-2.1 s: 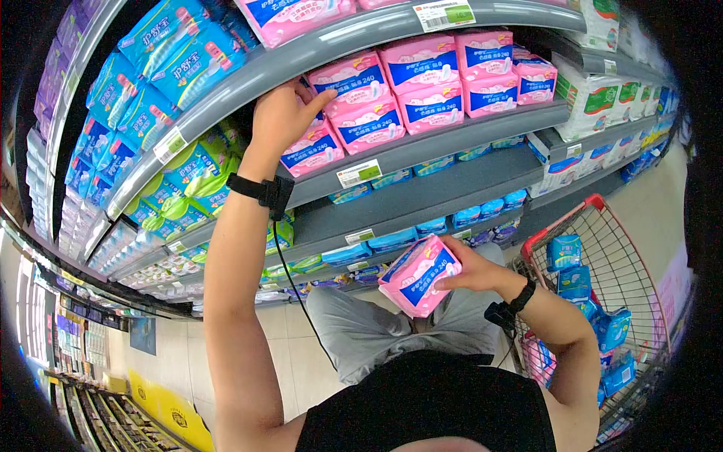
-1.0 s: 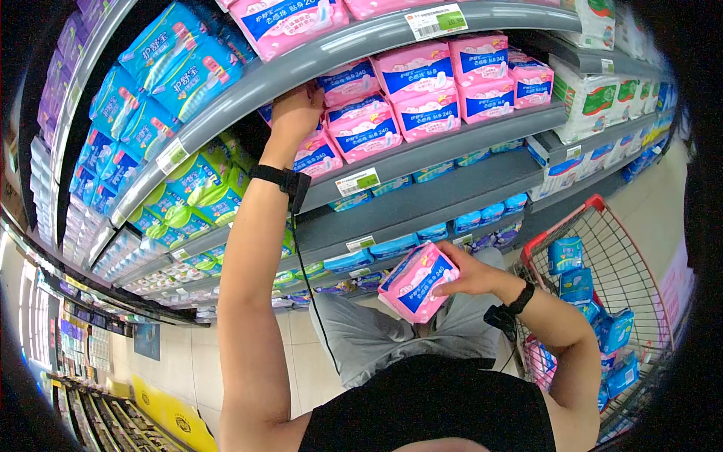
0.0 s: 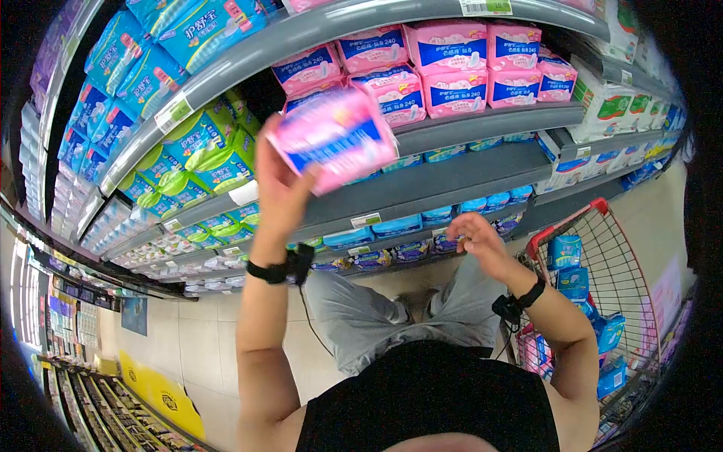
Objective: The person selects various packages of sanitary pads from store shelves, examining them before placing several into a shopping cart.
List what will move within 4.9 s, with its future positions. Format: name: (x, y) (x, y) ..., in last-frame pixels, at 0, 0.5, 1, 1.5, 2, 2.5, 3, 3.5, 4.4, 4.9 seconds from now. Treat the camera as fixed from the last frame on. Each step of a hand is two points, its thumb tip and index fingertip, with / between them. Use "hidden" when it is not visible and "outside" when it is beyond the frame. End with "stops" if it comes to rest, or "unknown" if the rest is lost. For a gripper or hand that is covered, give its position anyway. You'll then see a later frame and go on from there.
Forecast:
pink sanitary pad pack: (333, 140) (305, 79) stops
pink sanitary pad pack: hidden hidden hidden hidden hidden (576, 229) (413, 267) (436, 260) (426, 228) (393, 77)
left hand: (325, 165)/(281, 116) (290, 96)/(276, 76) (302, 191)/(294, 185) (387, 277)/(385, 281) (398, 284)/(395, 287) (405, 280)/(401, 280) (405, 287)/(394, 260) (404, 277)/(419, 259) (401, 262)/(376, 220) (370, 128)/(349, 98)
right hand: (464, 248)/(456, 224) (454, 261)/(451, 253) (607, 188)/(596, 183) (562, 348)/(565, 340) (527, 351)/(539, 334) (591, 239)/(594, 222) (433, 290)/(433, 243) (458, 239)/(454, 231) (444, 246)/(459, 206) (419, 101)/(436, 64)

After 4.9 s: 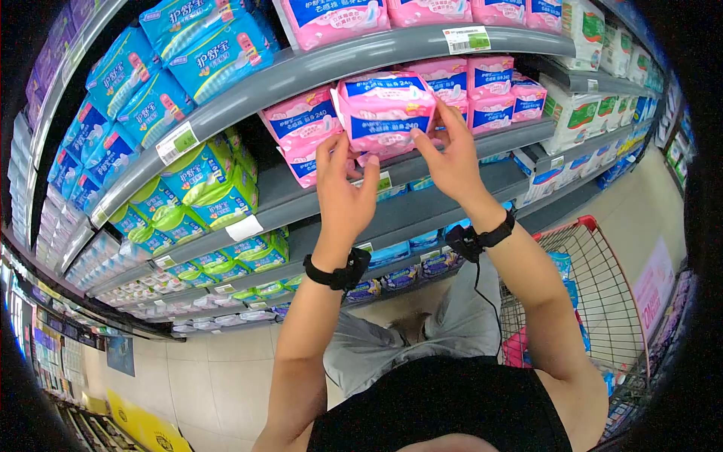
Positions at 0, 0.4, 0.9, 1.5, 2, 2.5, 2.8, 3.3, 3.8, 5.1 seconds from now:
pink sanitary pad pack: (385, 112) (373, 105) (375, 101) (375, 98) (375, 96) stops
pink sanitary pad pack: hidden hidden hidden hidden hidden hidden hidden (578, 367) hidden (386, 292)
left hand: (372, 160)/(351, 133) (365, 147)/(349, 124) (390, 165)/(366, 127) (391, 158)/(361, 116) (391, 150)/(355, 109) (399, 153)/(357, 112) (414, 225)/(406, 203) (472, 305)/(474, 301) (448, 312)/(449, 308) (397, 318)/(375, 298)
right hand: (415, 133)/(427, 99) (411, 121)/(420, 85) (411, 143)/(409, 106) (403, 145)/(408, 101) (405, 140)/(407, 100) (408, 140)/(411, 101) (518, 178)/(519, 157) (606, 346)/(606, 347) (562, 367)/(572, 356) (410, 290)/(391, 272)

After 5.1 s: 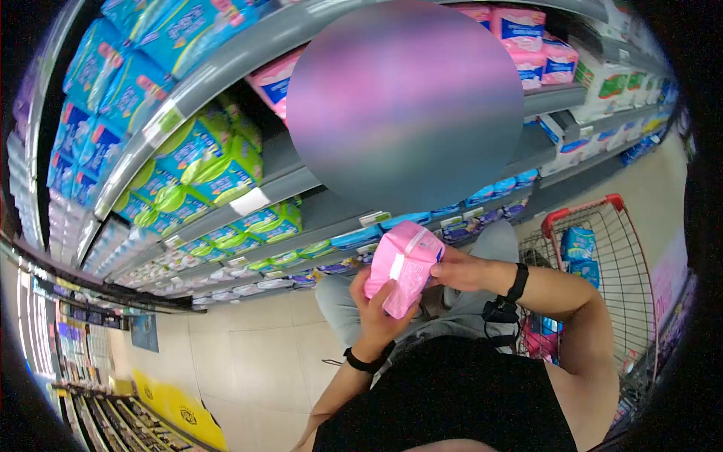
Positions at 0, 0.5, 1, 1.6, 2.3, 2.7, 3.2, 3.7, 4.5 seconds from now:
pink sanitary pad pack: (403, 268) (439, 259) (417, 255) (469, 268) (520, 274) (483, 219) (489, 164) (569, 102) (543, 17)
left hand: (414, 298)/(390, 279) (438, 290)/(452, 283) (401, 273)/(393, 251) (435, 261)/(422, 235) (451, 251)/(451, 238) (447, 232)/(427, 209) (401, 272)/(401, 265) (415, 280)/(414, 271) (424, 297)/(422, 287)
right hand: (429, 270)/(408, 246) (471, 248)/(450, 222) (462, 281)/(444, 228) (445, 272)/(444, 209) (461, 231)/(464, 177) (475, 232)/(473, 179) (521, 167)/(506, 146) (591, 116)/(599, 92) (545, 11)/outside

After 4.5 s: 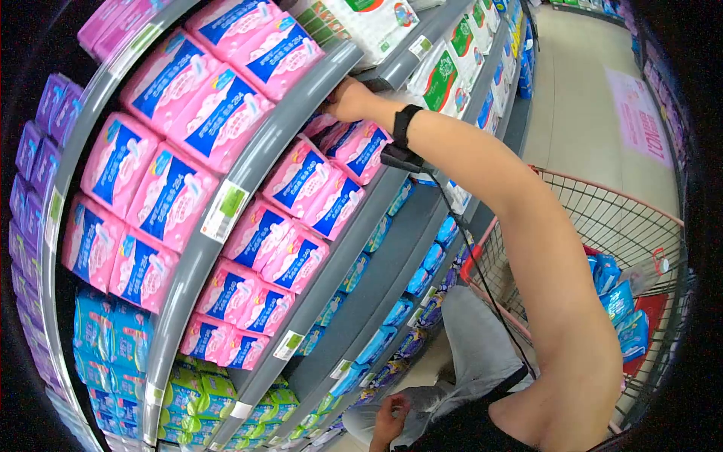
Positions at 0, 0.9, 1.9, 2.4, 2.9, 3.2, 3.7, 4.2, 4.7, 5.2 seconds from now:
pink sanitary pad pack: hidden hidden hidden (558, 273) (356, 400) (343, 409) (358, 377) (380, 374) (381, 380) (367, 380)
left hand: (407, 405)/(402, 398) (427, 395)/(422, 387) (438, 400)/(435, 390) (433, 403)/(429, 394) (357, 420)/(339, 397) (331, 423)/(337, 409) (376, 396)/(347, 386) (392, 400)/(351, 388) (385, 394)/(354, 387) (383, 412)/(340, 394)
right hand: (319, 110)/(316, 86) (334, 116)/(331, 112) (570, 351)/(575, 347) (564, 266)/(562, 244) (377, 406)/(355, 380) (375, 414)/(342, 381) (379, 375)/(363, 350) (381, 376)/(361, 346) (385, 379)/(378, 350) (384, 383)/(358, 354)

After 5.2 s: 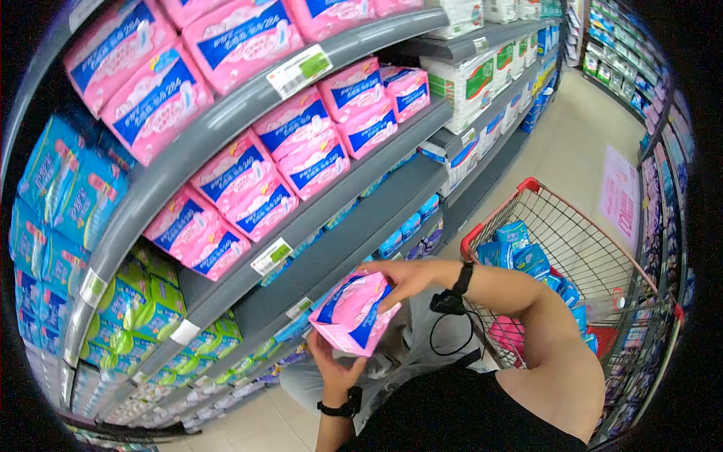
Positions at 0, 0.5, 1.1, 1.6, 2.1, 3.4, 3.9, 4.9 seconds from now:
pink sanitary pad pack: (355, 312) (452, 58) (393, 61) (397, 57) hidden hidden hidden hidden
pink sanitary pad pack: (552, 374) (552, 374) (552, 374) (552, 374) (552, 374) (333, 363) (347, 342) (366, 301)
left hand: (362, 354)/(314, 328) (342, 354)/(327, 346) (371, 361)/(368, 356) (377, 358)/(373, 353) (397, 360)/(395, 355) (367, 372)/(353, 329) (382, 350)/(335, 335) (355, 328)/(330, 314)
right hand: (382, 313)/(352, 281) (447, 73)/(455, 54) (383, 65)/(384, 44) (398, 62)/(402, 47) (548, 256)/(549, 257) (406, 347)/(373, 331) (372, 333)/(354, 311) (381, 293)/(358, 278)

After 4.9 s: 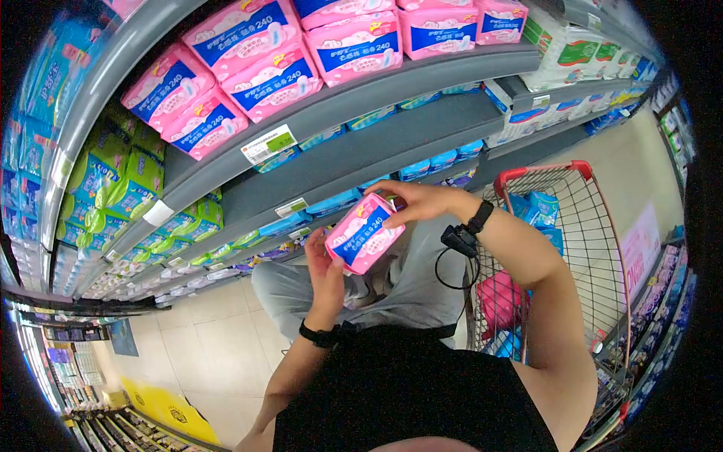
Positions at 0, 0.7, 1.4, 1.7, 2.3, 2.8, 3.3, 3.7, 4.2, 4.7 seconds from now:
pink sanitary pad pack: (365, 234) (353, 245) (347, 262) (351, 265) (346, 238) (351, 239) (510, 65) outside outside outside
left hand: (341, 258)/(320, 229) (327, 271)/(308, 243) (319, 280)/(319, 265) (336, 291)/(338, 263) (344, 261)/(344, 253) (355, 267)/(342, 245) (359, 283)/(348, 259) (376, 298)/(369, 277) (362, 303)/(356, 289) (365, 307)/(357, 291)
right hand: (385, 228)/(365, 199) (373, 226)/(361, 207) (388, 207)/(373, 257) (379, 257)/(375, 261) (376, 210)/(370, 210) (374, 248)/(367, 212) (524, 94)/(530, 63) (536, 6)/(557, 5) outside (471, 285)/(424, 243)

